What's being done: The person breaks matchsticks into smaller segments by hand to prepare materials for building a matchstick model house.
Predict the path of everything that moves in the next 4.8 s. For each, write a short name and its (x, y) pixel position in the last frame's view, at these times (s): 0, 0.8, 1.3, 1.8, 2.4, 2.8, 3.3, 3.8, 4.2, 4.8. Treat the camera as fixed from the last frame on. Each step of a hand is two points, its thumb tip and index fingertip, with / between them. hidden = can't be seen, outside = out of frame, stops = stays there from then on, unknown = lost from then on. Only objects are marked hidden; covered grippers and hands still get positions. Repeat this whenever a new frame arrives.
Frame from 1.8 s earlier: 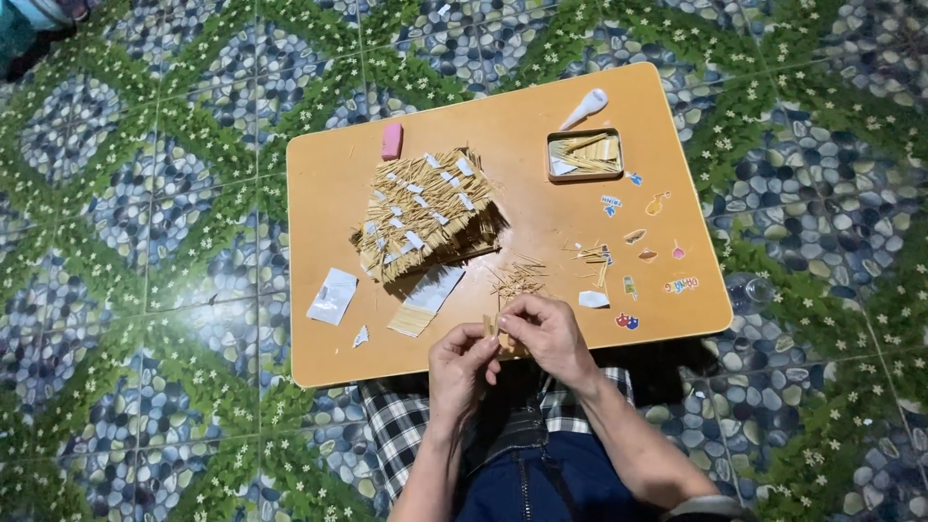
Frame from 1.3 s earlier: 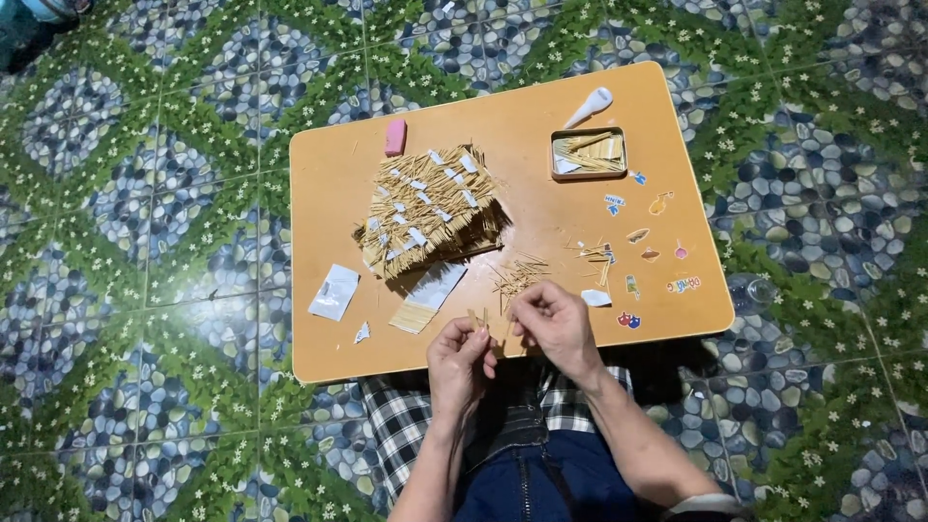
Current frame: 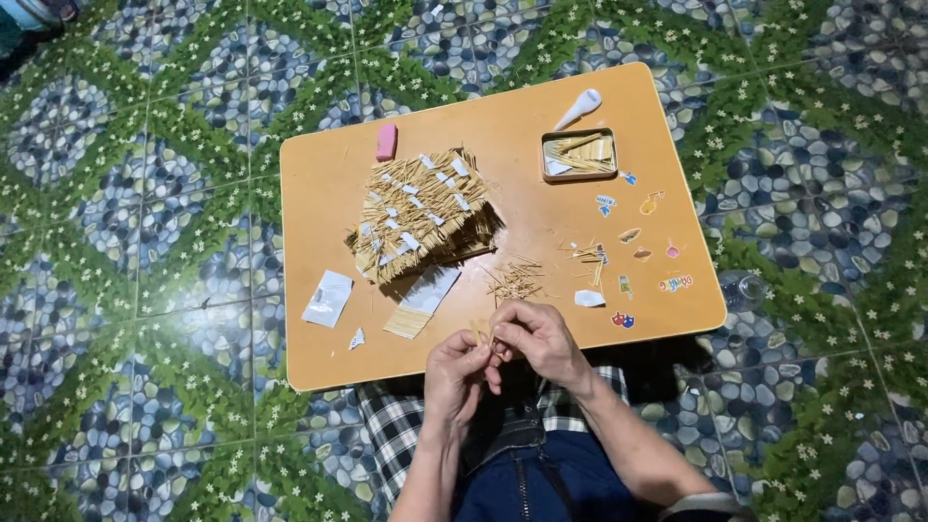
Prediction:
small bunch of thin wooden sticks: (483, 334) (490, 344) (467, 327) (479, 328) (486, 335) (486, 337) (488, 340) (466, 324) (484, 329) (479, 325)
right hand: (495, 325)/(495, 340) (505, 341)/(506, 344) (518, 320)/(512, 326) (510, 312)/(502, 312) (500, 336)/(501, 339) (500, 339)/(501, 342) (498, 343)/(502, 346) (519, 293)/(519, 294) (498, 333)/(494, 333) (488, 323)/(485, 321)

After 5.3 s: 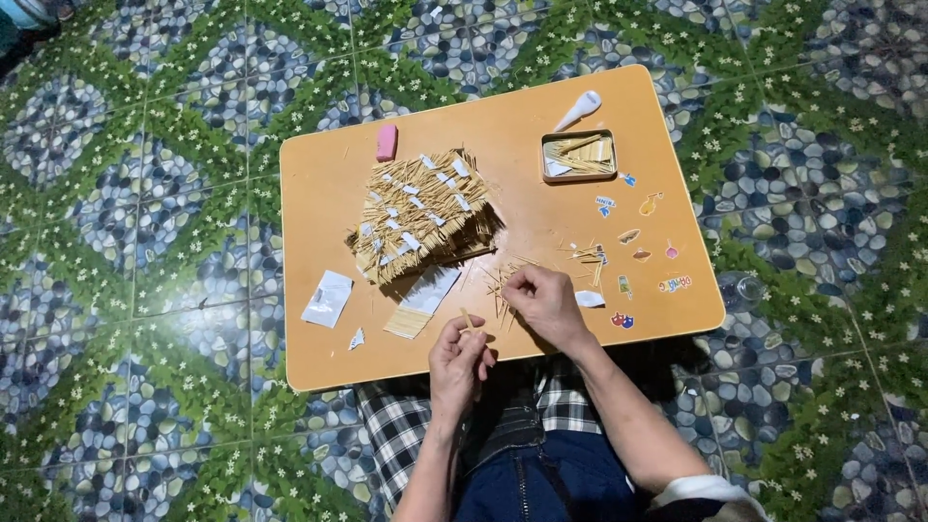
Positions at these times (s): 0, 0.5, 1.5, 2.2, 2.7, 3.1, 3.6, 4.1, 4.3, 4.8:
small bunch of thin wooden sticks: (470, 323) (485, 333) (473, 328) (490, 333) (490, 334) (490, 339) (484, 342) (491, 337) stops
left hand: (480, 330)/(479, 322) (497, 345)/(503, 354) (477, 340)/(481, 332) (492, 343)/(491, 337) (487, 346)/(490, 344) (488, 349)/(489, 347) (474, 344)/(474, 338) (486, 338)/(479, 325) (490, 340)/(486, 334) (493, 344)/(490, 346)
right hand: (506, 295)/(508, 295) (490, 326)/(490, 332) (506, 323)/(505, 324) (493, 326)/(490, 330) (496, 331)/(499, 337) (495, 334)/(497, 337) (494, 340)/(498, 345) (503, 315)/(498, 316) (498, 331)/(495, 333) (497, 341)/(495, 344)

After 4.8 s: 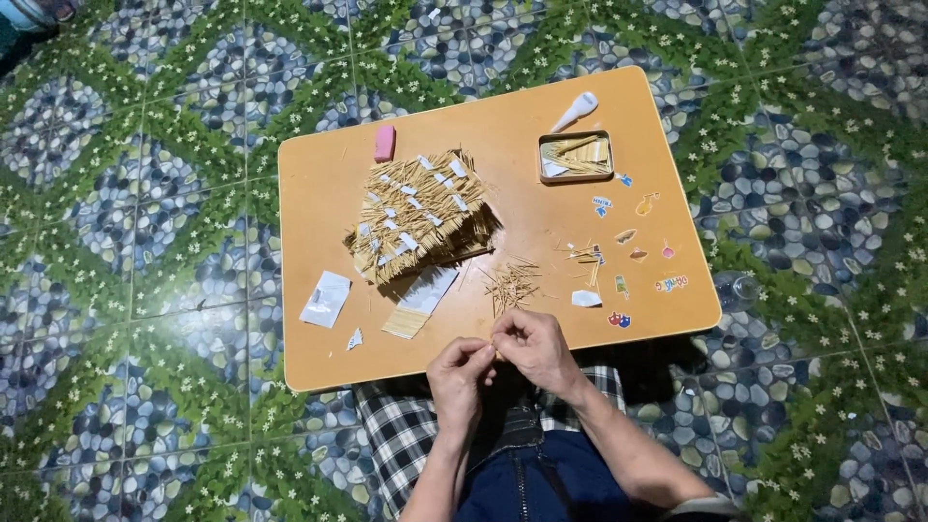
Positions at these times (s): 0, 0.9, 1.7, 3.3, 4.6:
clear and white plastic packet of sticks: (419, 303) (419, 303) (416, 303) (433, 309) (471, 354)
matchstick model house: (420, 220) (420, 220) (417, 219) (401, 211) (401, 211)
left hand: (492, 344)/(490, 346) (486, 310)/(482, 305) (465, 305)/(466, 304) (429, 350)/(413, 313) (467, 371)/(458, 351)
right hand: (496, 341)/(495, 344) (517, 290)/(524, 297) (482, 250)/(495, 246) unknown

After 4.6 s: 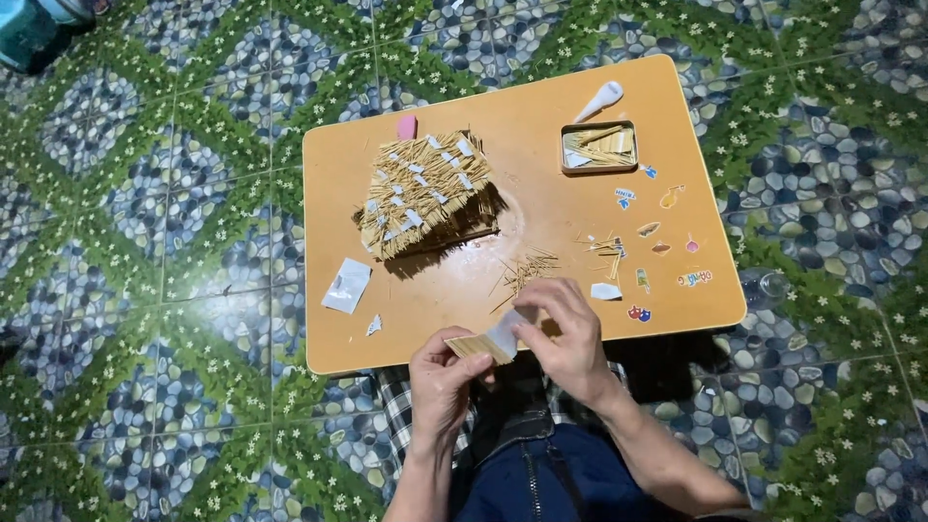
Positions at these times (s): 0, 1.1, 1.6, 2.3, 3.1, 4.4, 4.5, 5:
clear and white plastic packet of sticks: (490, 341) (498, 358) (496, 344) (488, 337) (456, 333) (447, 316) stops
small bunch of thin wooden sticks: hidden hidden hidden hidden (516, 306) (501, 328) stops
left hand: (486, 358)/(477, 338) (508, 377)/(500, 364) (505, 358)/(496, 347) (484, 339)/(491, 330) (430, 310)/(416, 302) (507, 342)/(512, 339) (506, 341)/(509, 339) (500, 336)/(501, 339)
right hand: (517, 327)/(514, 306) (510, 353)/(504, 355) (519, 339)/(503, 332) (495, 330)/(501, 337) (520, 303)/(521, 310) (514, 327)/(511, 329) (513, 329)/(513, 333) (510, 330)/(516, 336)

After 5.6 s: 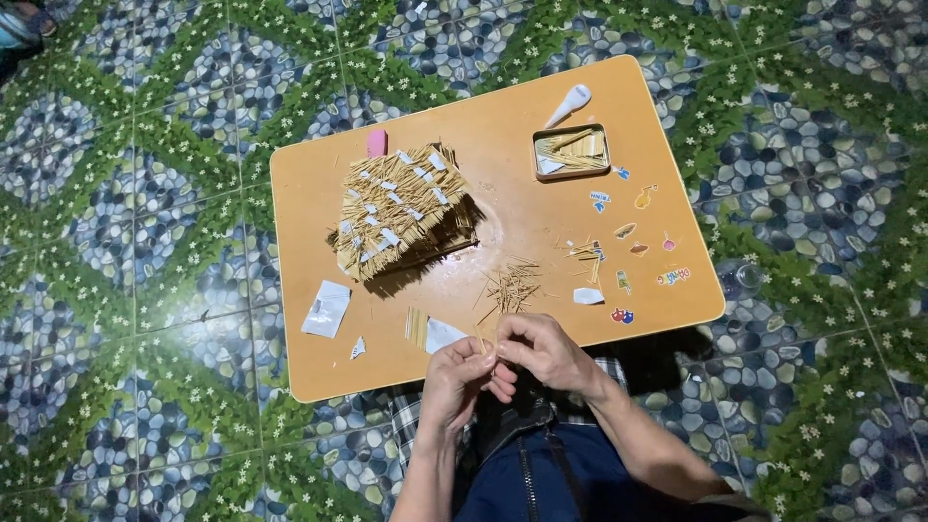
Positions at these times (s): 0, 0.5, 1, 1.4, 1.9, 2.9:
left hand: (489, 354)/(491, 360) (478, 339)/(482, 339) (479, 341)/(483, 343) (478, 340)/(483, 347) (488, 340)/(491, 356) (495, 347)/(503, 352)
right hand: (502, 348)/(507, 352) (483, 361)/(496, 356) (495, 355)/(494, 357) (499, 356)/(500, 365) (501, 355)/(510, 365) (505, 348)/(511, 358)

